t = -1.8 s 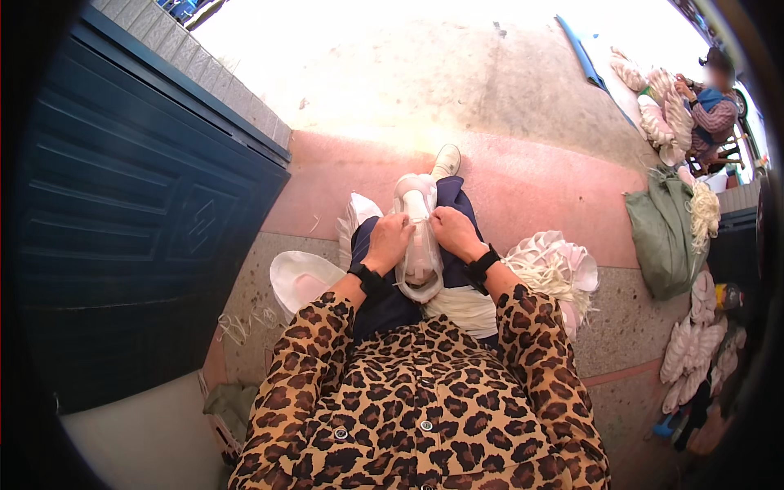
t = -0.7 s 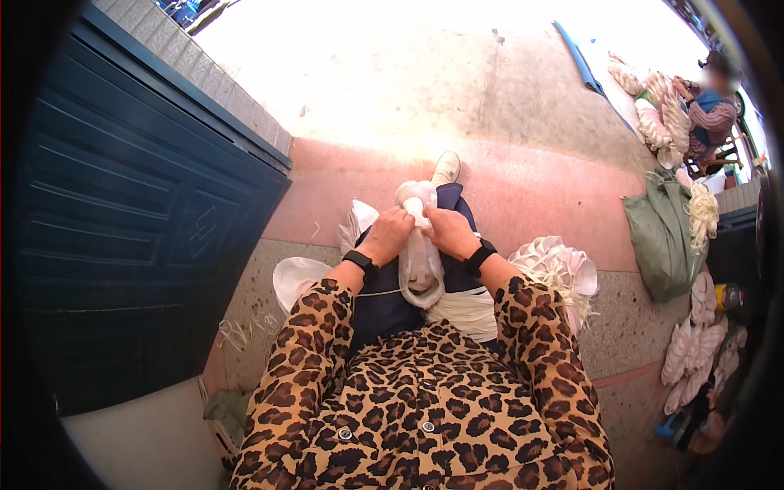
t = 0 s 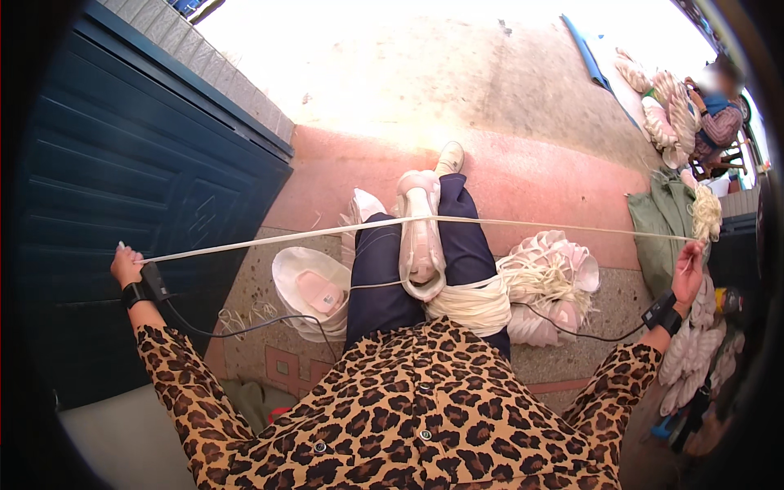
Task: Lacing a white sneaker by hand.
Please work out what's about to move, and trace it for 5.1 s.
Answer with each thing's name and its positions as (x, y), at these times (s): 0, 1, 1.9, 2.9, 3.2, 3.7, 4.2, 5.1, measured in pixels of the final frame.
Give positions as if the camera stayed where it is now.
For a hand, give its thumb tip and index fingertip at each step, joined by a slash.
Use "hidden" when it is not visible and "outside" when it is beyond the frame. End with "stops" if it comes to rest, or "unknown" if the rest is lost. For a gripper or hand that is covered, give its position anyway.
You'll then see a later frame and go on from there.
left hand: (120, 240)/(124, 246) (400, 224)/(397, 225) (406, 220)/(400, 223) (404, 230)/(406, 222) (403, 226)/(408, 220) (409, 226)/(410, 219) (407, 228)/(409, 219) (436, 237)/(435, 240)
right hand: (700, 252)/(700, 237) (441, 231)/(442, 234) (433, 223)/(436, 225) (435, 233)/(433, 230) (431, 225)/(431, 223) (434, 231)/(430, 227) (417, 229)/(422, 227) (442, 230)/(431, 227)

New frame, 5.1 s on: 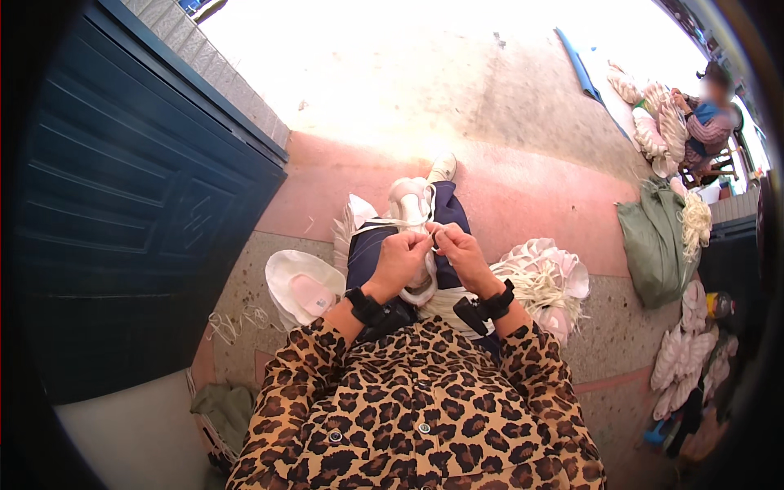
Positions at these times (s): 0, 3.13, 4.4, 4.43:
left hand: (432, 240)/(430, 244) (265, 138)/(263, 156) (391, 241)/(390, 241) (391, 239)/(390, 240)
right hand: (437, 234)/(427, 231) (704, 66)/(691, 52) (430, 231)/(432, 229) (429, 232)/(433, 230)

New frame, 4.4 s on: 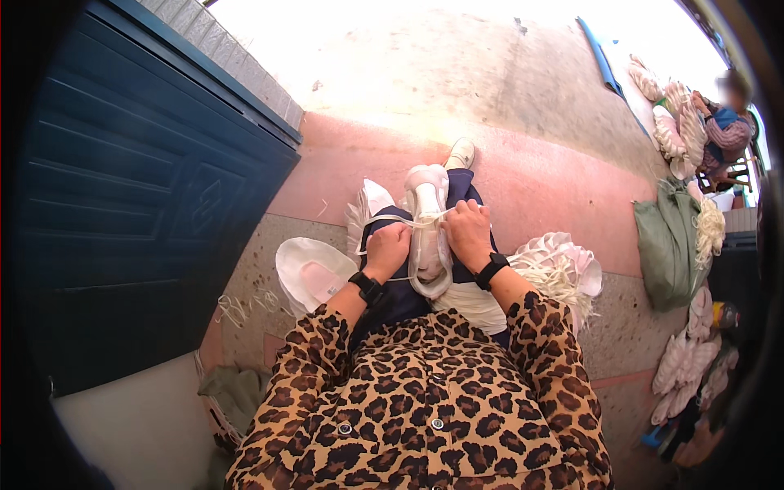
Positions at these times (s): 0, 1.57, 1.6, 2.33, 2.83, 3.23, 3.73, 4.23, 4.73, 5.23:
flat white shoelace: (426, 220) (457, 223) (459, 226) (429, 218) (453, 219) (473, 229) (434, 218) stops
left hand: (408, 229)/(406, 230) (446, 211)/(441, 197) (449, 211)/(443, 197) (412, 214)/(413, 197) (418, 217)/(419, 202) (466, 243)/(472, 233) (251, 160)/(261, 164) (413, 240)/(413, 236) (412, 233)/(409, 232) (424, 244)/(412, 239)
right hand: (447, 224)/(451, 221) (585, 140)/(575, 139) (662, 158)/(654, 154) (428, 233)/(432, 233) unknown

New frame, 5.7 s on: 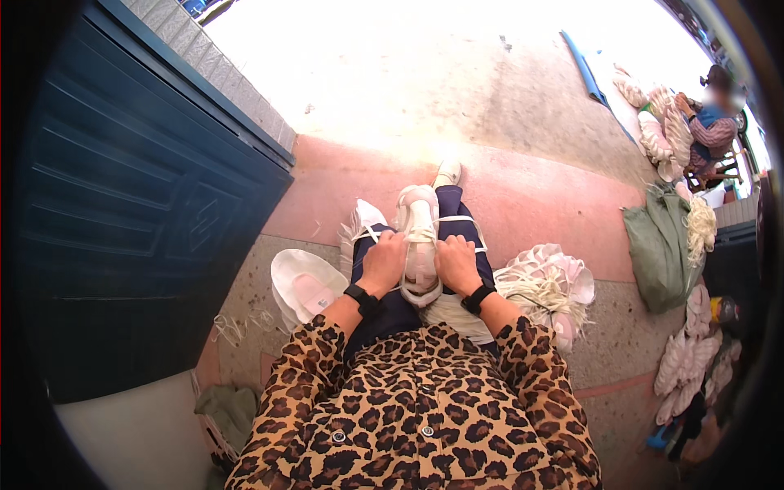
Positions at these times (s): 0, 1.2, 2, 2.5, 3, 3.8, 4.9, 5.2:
flat white shoelace: (420, 233) (434, 221) (415, 240) (416, 237) (426, 241) (466, 249) (414, 244) (424, 247)
left hand: (403, 243)/(401, 238) (427, 226)/(422, 225) (402, 254)/(399, 246) (400, 240)/(401, 235) (412, 243)/(406, 237) (410, 232)/(414, 233) (352, 212)/(358, 212) (424, 251)/(419, 249)
right hand: (438, 254)/(440, 253) (456, 213)/(455, 212) (416, 256)/(417, 258) (409, 258)/(413, 258) (433, 284)/(434, 293) (690, 246)/(685, 260) (439, 254)/(436, 257) (431, 267)/(427, 261)

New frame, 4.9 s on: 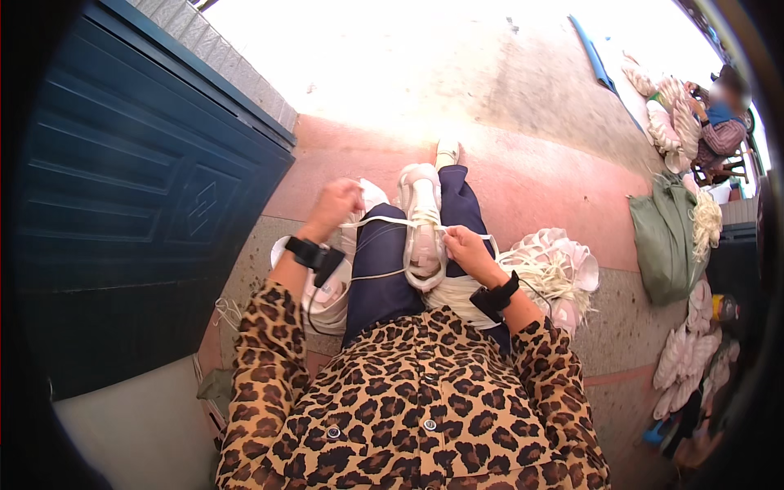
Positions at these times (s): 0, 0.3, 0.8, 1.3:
left hand: (359, 190)/(365, 190) (432, 232)/(427, 230) (430, 234)/(425, 233) (412, 233)/(406, 236)
right hand: (447, 236)/(444, 238) (438, 248)/(435, 242) (450, 253)/(449, 249) (445, 250)/(445, 248)

